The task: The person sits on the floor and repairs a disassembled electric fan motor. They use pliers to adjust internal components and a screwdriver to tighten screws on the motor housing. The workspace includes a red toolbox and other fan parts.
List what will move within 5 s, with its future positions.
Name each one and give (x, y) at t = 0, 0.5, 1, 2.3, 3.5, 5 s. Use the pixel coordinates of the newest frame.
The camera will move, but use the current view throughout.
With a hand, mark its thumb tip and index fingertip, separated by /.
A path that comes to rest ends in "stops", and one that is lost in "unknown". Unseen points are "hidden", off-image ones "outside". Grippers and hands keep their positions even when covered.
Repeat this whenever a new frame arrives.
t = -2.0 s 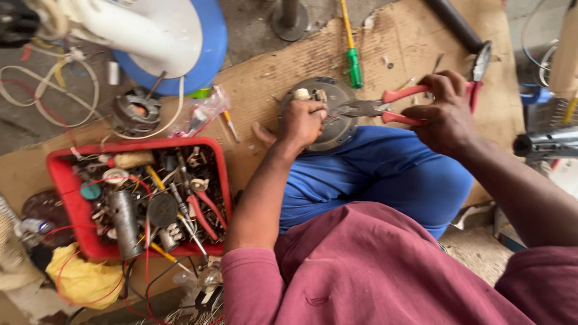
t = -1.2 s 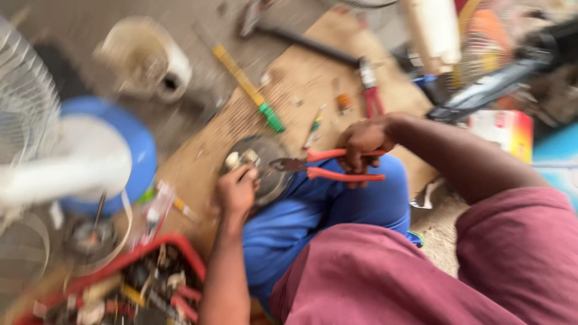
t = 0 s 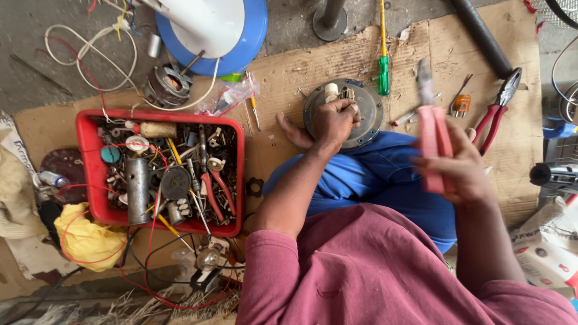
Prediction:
pink-handled pliers: (432, 122) (385, 127) (374, 132) (351, 126) (464, 108) (414, 122)
left hand: (357, 100)/(360, 97) (356, 99)/(360, 95) (357, 100)/(361, 98) (341, 97)/(345, 100) (347, 117)/(347, 111) (362, 116)/(364, 109)
right hand: (426, 164)/(420, 117) (381, 150)/(377, 142) (370, 158)/(365, 140) (356, 159)/(353, 149) (443, 154)/(439, 141) (443, 142)/(434, 137)

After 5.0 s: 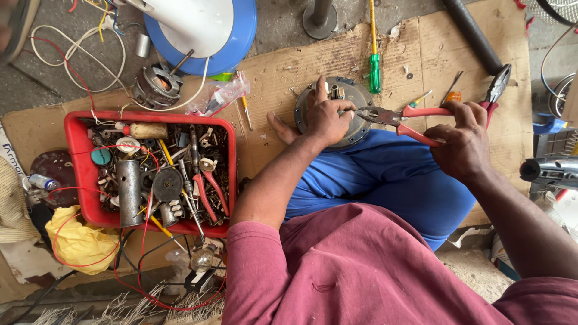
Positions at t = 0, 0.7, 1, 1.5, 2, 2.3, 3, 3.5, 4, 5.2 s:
pink-handled pliers: (406, 120) (378, 143) (393, 148) (437, 121) (405, 118) (400, 116) (401, 120) (404, 144) (386, 137) (368, 135)
left hand: (355, 115)/(357, 107) (328, 117)/(335, 110) (334, 117)/(337, 107) (350, 113)/(351, 102) (351, 115)/(353, 108) (352, 117)/(354, 110) (353, 118)/(355, 113) (356, 110)/(357, 103) (365, 100)/(362, 93) (358, 99)/(358, 94)
right hand: (435, 140)/(426, 134) (402, 166)/(393, 171) (421, 181)/(398, 170) (435, 134)/(432, 132) (419, 132)/(423, 124) (418, 131)/(417, 123) (419, 132)/(423, 128) (417, 177)/(407, 170) (386, 172)/(384, 160) (361, 168)/(362, 154)

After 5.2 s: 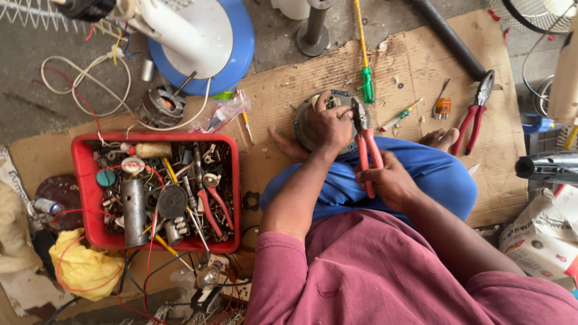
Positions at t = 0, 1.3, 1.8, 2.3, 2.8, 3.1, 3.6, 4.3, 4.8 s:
pink-handled pliers: (366, 143) (412, 114) (445, 108) (428, 102) (420, 106) stops
left hand: (353, 111)/(353, 105) (345, 105)/(342, 98) (341, 111)/(339, 106) (332, 109)/(333, 110) (331, 117)/(335, 110) (333, 119)/(338, 110) (329, 117)/(327, 111) (332, 114)/(328, 111) (329, 110)/(329, 106)
right hand: (362, 176)/(361, 162) (401, 150)/(392, 141) (446, 137)/(436, 126) (413, 140)/(435, 116) (337, 126)/(338, 117) (334, 114)/(334, 119) (336, 113)/(342, 116) (333, 98)/(336, 114) (328, 105)/(322, 106)

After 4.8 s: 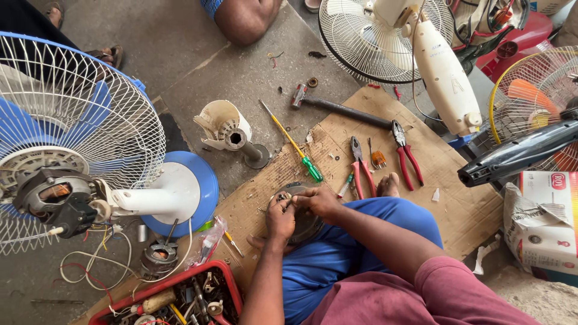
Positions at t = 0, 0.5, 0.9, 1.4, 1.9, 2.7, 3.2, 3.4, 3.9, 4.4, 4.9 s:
pink-handled pliers: (360, 165) (360, 165) (359, 165) (361, 165) (382, 145) (336, 214) (330, 211) (331, 210) (332, 212) (331, 212) (331, 218)
left hand: (296, 199)/(295, 195) (297, 200)/(295, 198) (298, 202)/(296, 200) (298, 202)/(295, 199) (303, 196)/(301, 194) (305, 191)/(305, 190) (308, 191)/(307, 191) (308, 192)/(308, 192) (312, 191)/(309, 189) (310, 191)/(308, 190) (306, 194)/(305, 195)
right hand: (290, 197)/(287, 199) (294, 186)/(297, 194) (347, 168)/(364, 166) (348, 178)/(362, 179) (386, 168)/(377, 166) (352, 246)/(349, 235) (347, 241)/(343, 232) (349, 241)/(344, 233) (357, 244)/(343, 232) (354, 244)/(339, 231) (346, 252)/(338, 237)

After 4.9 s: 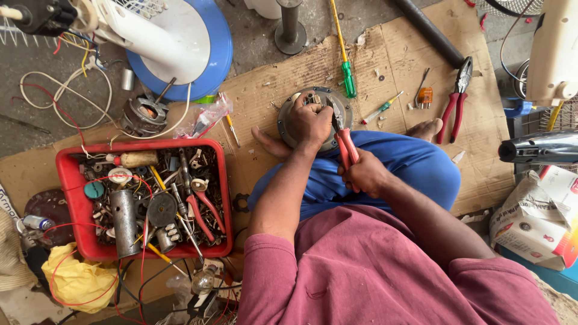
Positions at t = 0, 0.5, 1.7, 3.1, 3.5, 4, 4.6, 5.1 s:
pink-handled pliers: (344, 140) (343, 142) (430, 99) stops
small green tester screwdriver: (382, 107) (382, 107) (383, 109) (344, 105) (349, 97) (372, 114) (371, 117) (342, 122)
left hand: (328, 105)/(326, 107) (328, 104)/(326, 107) (311, 127)/(306, 114) (324, 116)/(322, 107) (315, 115)/(311, 112) stops
right hand: (342, 178)/(339, 161) (342, 180)/(338, 167) (362, 106)/(370, 105) (328, 110)/(329, 116) (338, 101)/(341, 105) (372, 113)/(366, 105) (369, 114)/(364, 107) (343, 126)/(340, 120)

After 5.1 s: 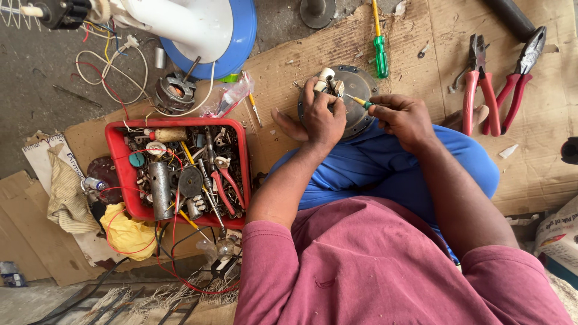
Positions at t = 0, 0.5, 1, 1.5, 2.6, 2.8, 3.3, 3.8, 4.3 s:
small green tester screwdriver: (369, 106) (364, 102) (366, 95) (365, 88) (371, 93) (373, 92) (375, 92) (369, 91) (369, 87)
left hand: (342, 94)/(335, 96) (338, 93)/(333, 96) (338, 89)/(332, 90) (340, 96)/(332, 85) (338, 89)/(334, 88) (340, 90)/(336, 90) (342, 87)/(338, 89) stops
right hand: (372, 109)/(370, 101) (367, 101)/(363, 98) (357, 98)/(360, 87) (363, 73)/(359, 92) (366, 92)/(369, 94) (372, 93)/(374, 95) (370, 107)/(370, 89) (361, 79)/(361, 94) (361, 84)/(364, 90)

